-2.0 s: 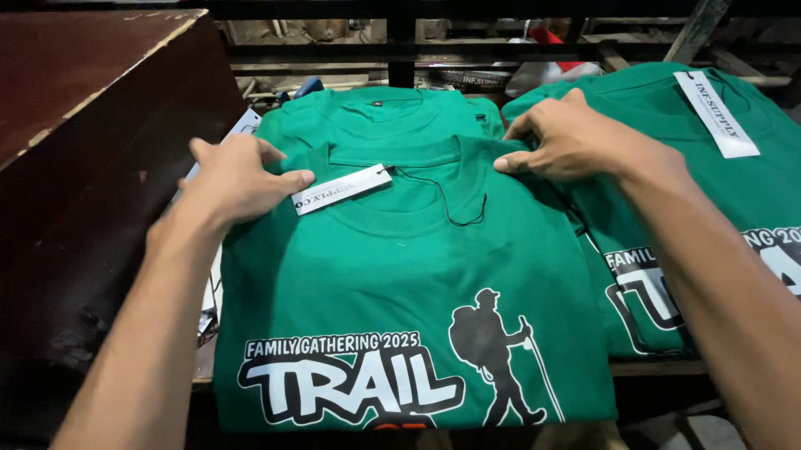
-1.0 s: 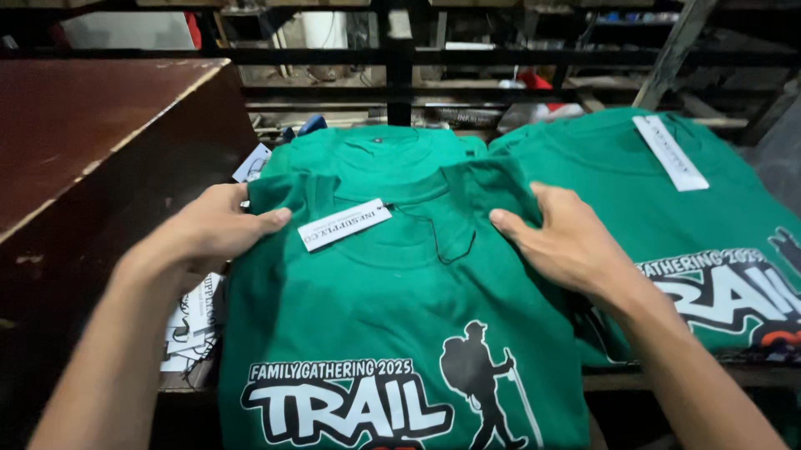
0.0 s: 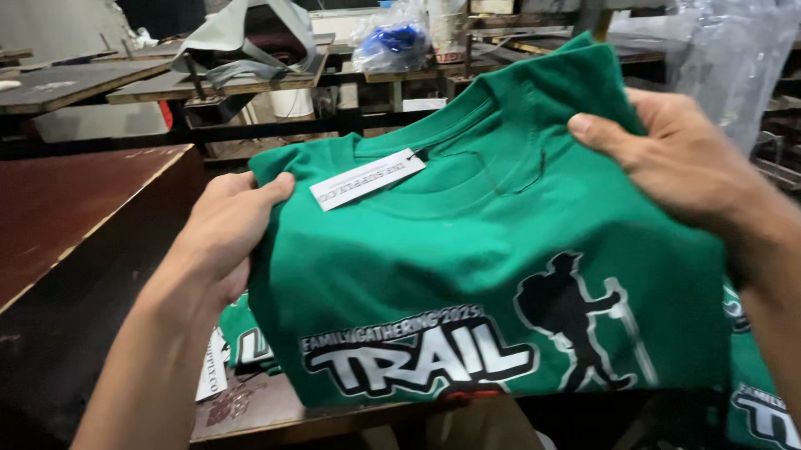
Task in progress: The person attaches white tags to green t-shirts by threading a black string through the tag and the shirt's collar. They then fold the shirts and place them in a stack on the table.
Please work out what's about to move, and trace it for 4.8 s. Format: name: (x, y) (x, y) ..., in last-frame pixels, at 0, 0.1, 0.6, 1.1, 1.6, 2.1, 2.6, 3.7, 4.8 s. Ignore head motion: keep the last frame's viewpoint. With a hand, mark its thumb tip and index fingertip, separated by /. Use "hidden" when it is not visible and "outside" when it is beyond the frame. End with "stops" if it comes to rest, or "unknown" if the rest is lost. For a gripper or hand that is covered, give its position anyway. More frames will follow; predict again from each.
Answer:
green printed t-shirt: (473, 256) (516, 247) (593, 232) (591, 249) (585, 247) stops
white hang tag with black string: (367, 179) (405, 170) (514, 163) (512, 189) (502, 186) (501, 185) (501, 182) (509, 182) (510, 182)
left hand: (293, 178)/(307, 185) (331, 170)/(344, 176) (450, 159)/(449, 171) (486, 207)/(426, 209) (448, 200)/(414, 212) (443, 201)/(417, 207) (449, 195)/(427, 203) (458, 213)/(418, 232) (471, 225)/(439, 250)
right hand: (575, 123)/(566, 143) (618, 114)/(606, 135) (678, 130)/(669, 148) (647, 157)/(635, 169) (627, 156)/(632, 187) (626, 156)/(624, 185) (621, 166)/(640, 167) (634, 168)/(651, 215) (653, 184)/(655, 214)

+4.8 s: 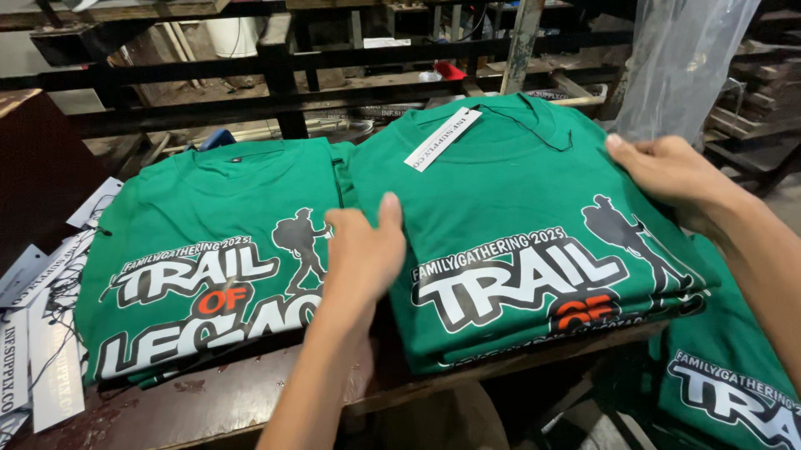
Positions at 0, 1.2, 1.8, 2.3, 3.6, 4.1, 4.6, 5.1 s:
white hang tag with black string: (442, 139) (458, 130) (470, 117) hidden (497, 137) (500, 143) stops
left hand: (387, 195)/(357, 223) (458, 148)/(441, 137) (506, 156)/(495, 148) (506, 148)/(499, 139) (527, 126)/(475, 104) (483, 146)/(447, 115) (418, 143)/(382, 141) (471, 146)/(421, 128)
right hand: (607, 140)/(608, 176) (557, 149)/(563, 157) (516, 118)/(510, 110) (519, 111)/(530, 142) (558, 123)/(552, 112) (519, 124)/(509, 95) (523, 92)/(524, 104) (521, 124)/(527, 112)

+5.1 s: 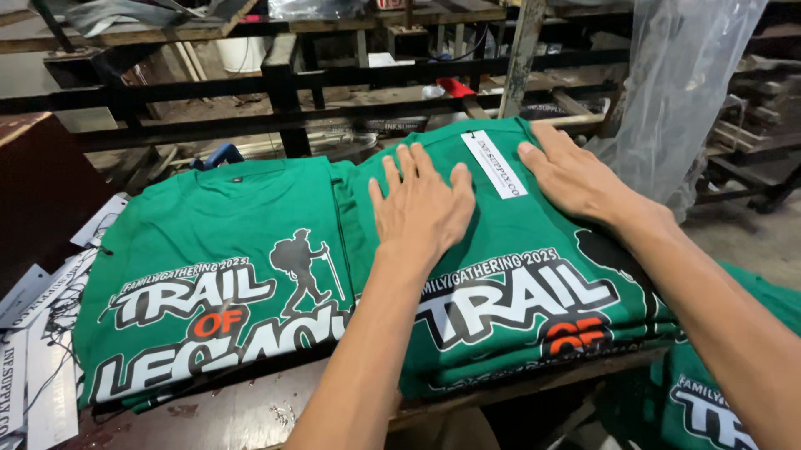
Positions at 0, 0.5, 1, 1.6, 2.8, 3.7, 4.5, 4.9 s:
left hand: (464, 171)/(416, 151) (466, 182)/(412, 161) (478, 241)/(407, 206) (535, 287)/(455, 231) (441, 157)/(417, 121) (432, 206)/(377, 185) (407, 255)/(383, 233) (217, 290)/(232, 274)
right hand: (516, 147)/(522, 134) (528, 164)/(547, 143) (547, 223)/(574, 179) (540, 278)/(573, 208) (533, 140)/(516, 137) (549, 172)/(570, 148) (601, 218)/(590, 191) (416, 210)/(405, 209)

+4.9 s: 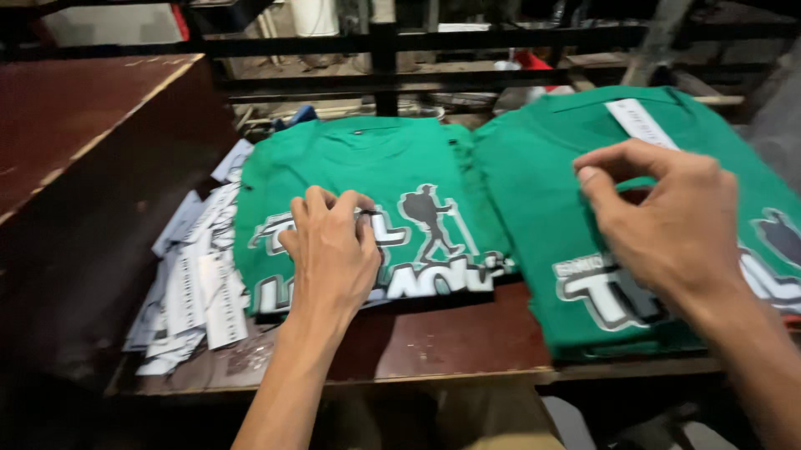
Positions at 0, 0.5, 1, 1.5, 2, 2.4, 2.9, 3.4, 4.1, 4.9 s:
green printed t-shirt: (369, 206) (369, 206) (349, 211) (353, 204) (344, 193) (355, 205) (368, 206) (366, 249) (368, 316) (364, 306)
left hand: (358, 223)/(369, 211) (280, 227)/(262, 223) (278, 227)/(262, 233) (275, 234)/(250, 233) (280, 226)/(255, 222) (279, 194)/(255, 219) (284, 150)/(257, 158) (269, 195)/(245, 196) (279, 222)/(261, 240) (309, 187)/(295, 173)
right hand: (591, 170)/(575, 168) (445, 215)/(470, 220) (443, 210)/(463, 208) (444, 214)/(466, 209) (461, 175)/(457, 175) (446, 190)/(449, 216) (442, 140)/(467, 150) (472, 180)/(471, 193) (463, 206)/(481, 192) (427, 187)/(429, 173)

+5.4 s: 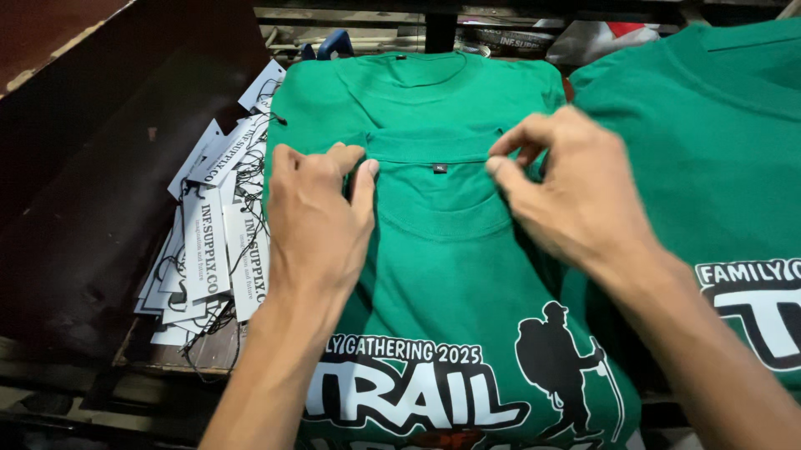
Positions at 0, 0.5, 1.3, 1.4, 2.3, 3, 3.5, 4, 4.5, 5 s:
white hang tag with black string: hidden (254, 130) (265, 106) (263, 101) (417, 205) (431, 223) (387, 212) (306, 202) (292, 199) (276, 195)
left hand: (370, 165)/(369, 164) (250, 125)/(236, 104) (236, 92)/(248, 77) (243, 88)/(252, 70) (416, 129)/(419, 124) (438, 191)/(422, 172) (369, 187)/(365, 160) (288, 183)/(293, 159) (353, 150)/(373, 141) (457, 181)/(474, 170)
right hand: (494, 163)/(493, 163) (501, 167)/(498, 170) (500, 167)/(498, 171) (500, 167)/(497, 172) (432, 158)/(435, 143) (416, 148)/(423, 148) (472, 123)/(487, 110) (481, 135)/(492, 137) (475, 151)/(486, 152) (456, 163)/(465, 171)

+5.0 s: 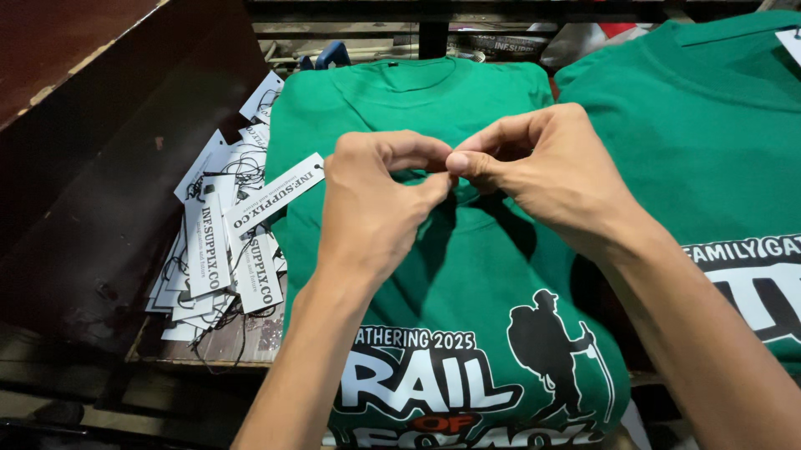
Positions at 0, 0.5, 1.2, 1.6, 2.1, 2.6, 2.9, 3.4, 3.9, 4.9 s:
white hang tag with black string: (275, 195) (257, 207) (256, 207) (257, 207) (276, 196) (268, 199) (266, 202) (283, 185) stops
left hand: (444, 177)/(460, 166) (415, 173)/(425, 170) (419, 184)/(427, 185) (414, 180)/(419, 189) (395, 184)/(412, 173) (413, 178)/(412, 178) (396, 174)/(394, 178) (410, 160)/(408, 165) (411, 165)/(410, 168) (420, 168)/(424, 175)
right hand: (443, 161)/(453, 168) (424, 174)/(421, 184) (425, 180)/(433, 199) (425, 180)/(427, 194) (429, 170)/(436, 170) (422, 176)/(432, 188) (448, 176)/(450, 162) (441, 163)/(434, 162) (441, 167)/(438, 171) (444, 171)/(438, 169)

